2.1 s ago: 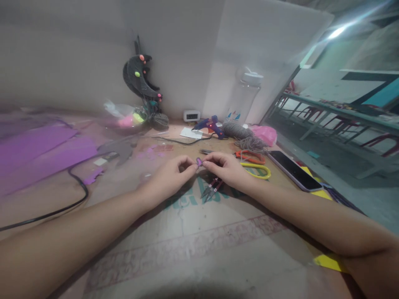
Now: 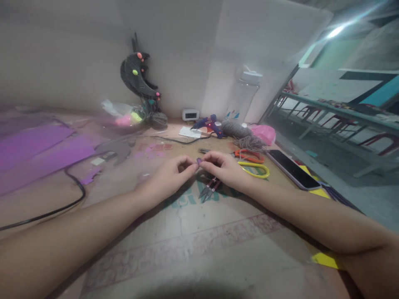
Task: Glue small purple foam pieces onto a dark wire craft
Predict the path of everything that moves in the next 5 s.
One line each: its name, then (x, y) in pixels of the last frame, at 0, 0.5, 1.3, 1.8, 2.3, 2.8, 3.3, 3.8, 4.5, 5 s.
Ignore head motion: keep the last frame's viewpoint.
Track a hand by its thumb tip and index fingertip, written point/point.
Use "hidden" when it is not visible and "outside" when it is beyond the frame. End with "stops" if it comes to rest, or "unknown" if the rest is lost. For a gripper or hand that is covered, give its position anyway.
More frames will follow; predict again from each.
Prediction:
left hand: (199, 165)/(198, 171) (199, 163)/(196, 174) (197, 160)/(193, 170) (196, 159)/(194, 170) (200, 170)/(197, 179) (201, 167)/(199, 173) (198, 161)/(195, 173) stops
right hand: (199, 164)/(199, 166) (200, 162)/(200, 166) (212, 148)/(213, 152) (210, 154)/(209, 154) (202, 161)/(203, 168) stops

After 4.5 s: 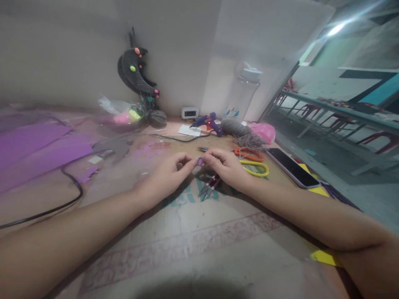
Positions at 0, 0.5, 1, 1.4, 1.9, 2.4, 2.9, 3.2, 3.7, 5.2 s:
small purple foam and wire craft: (200, 162) (199, 162) (199, 162) (198, 162) (197, 160) (197, 160) (196, 160) (194, 158) (191, 155) (188, 151)
pink-handled thread snips: (210, 187) (210, 187) (210, 187) (210, 187) (210, 187) (210, 187) (210, 187) (210, 187) (205, 182) (208, 162)
left hand: (197, 161)/(196, 170) (197, 161)/(195, 170) (197, 160)/(195, 170) (197, 161)/(196, 169) (197, 159)/(196, 168) (198, 160)/(197, 168) (198, 160)/(195, 169) (196, 157)/(194, 165) (193, 154)/(191, 161) (190, 150)/(188, 159)
right hand: (202, 157)/(202, 165) (201, 159)/(202, 166) (200, 161)/(201, 167) (200, 160)/(202, 168) (198, 163)/(201, 166) (200, 161)/(201, 166) (203, 156)/(200, 157) (213, 163)/(208, 163) (214, 183)/(210, 185) (208, 166)/(202, 158)

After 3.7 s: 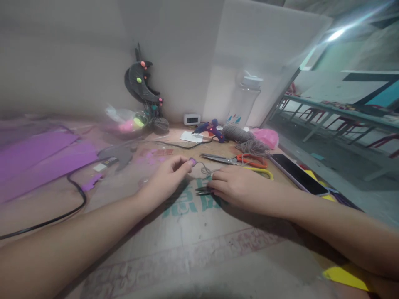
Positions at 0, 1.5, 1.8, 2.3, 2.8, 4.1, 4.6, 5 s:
small purple foam and wire craft: (193, 162) (190, 158) (191, 159) (193, 163) (195, 165) (194, 162) (202, 172) (203, 173)
pink-handled thread snips: (207, 190) (210, 169) (211, 167) (208, 167) (209, 169) (204, 200) (204, 206) (204, 206)
left hand: (195, 161)/(193, 169) (192, 158)/(190, 166) (193, 159)/(191, 167) (197, 162)/(195, 170) (197, 165)/(195, 175) (195, 162)/(194, 169) (200, 171)/(200, 179) (202, 171)/(199, 182)
right hand: (216, 191)/(212, 193) (210, 173)/(204, 165) (211, 170)/(205, 162) (211, 172)/(204, 162) (211, 172)/(204, 165) (208, 206)/(198, 189) (203, 180)/(203, 179) (206, 174)/(207, 179)

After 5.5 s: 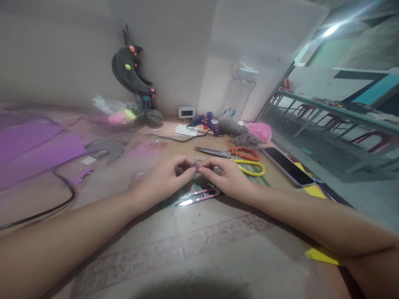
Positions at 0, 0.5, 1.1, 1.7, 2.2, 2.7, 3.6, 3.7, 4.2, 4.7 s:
pink-handled thread snips: (198, 197) (198, 197) (198, 197) (198, 197) (198, 197) (197, 198) (210, 162) stops
left hand: (195, 169)/(194, 173) (197, 165)/(194, 172) (193, 167)/(194, 171) (196, 167)/(194, 173) (196, 167)/(196, 171) (193, 160)/(191, 168) (192, 164)/(190, 171) stops
right hand: (199, 169)/(199, 173) (200, 168)/(199, 173) (199, 168)/(198, 172) (199, 168)/(198, 172) (200, 166)/(200, 170) (199, 212)/(195, 194) (207, 167)/(204, 156) stops

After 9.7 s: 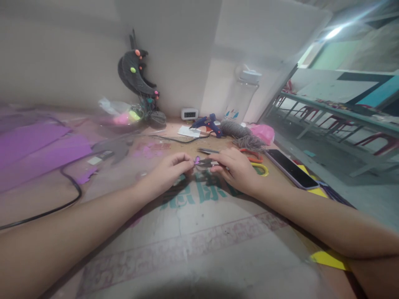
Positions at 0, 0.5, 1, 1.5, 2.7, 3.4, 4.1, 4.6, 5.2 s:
pink-handled thread snips: (213, 164) (213, 164) (212, 163) (212, 163) (213, 163) (213, 162) (212, 162) (212, 164) (202, 189)
right hand: (210, 171)/(207, 160) (211, 170)/(207, 160) (210, 170)/(208, 159) (210, 170)/(208, 160) (210, 167)/(210, 159) (210, 167)/(209, 160) (210, 167)/(209, 160) (211, 169)/(210, 162) (204, 186)/(201, 177)

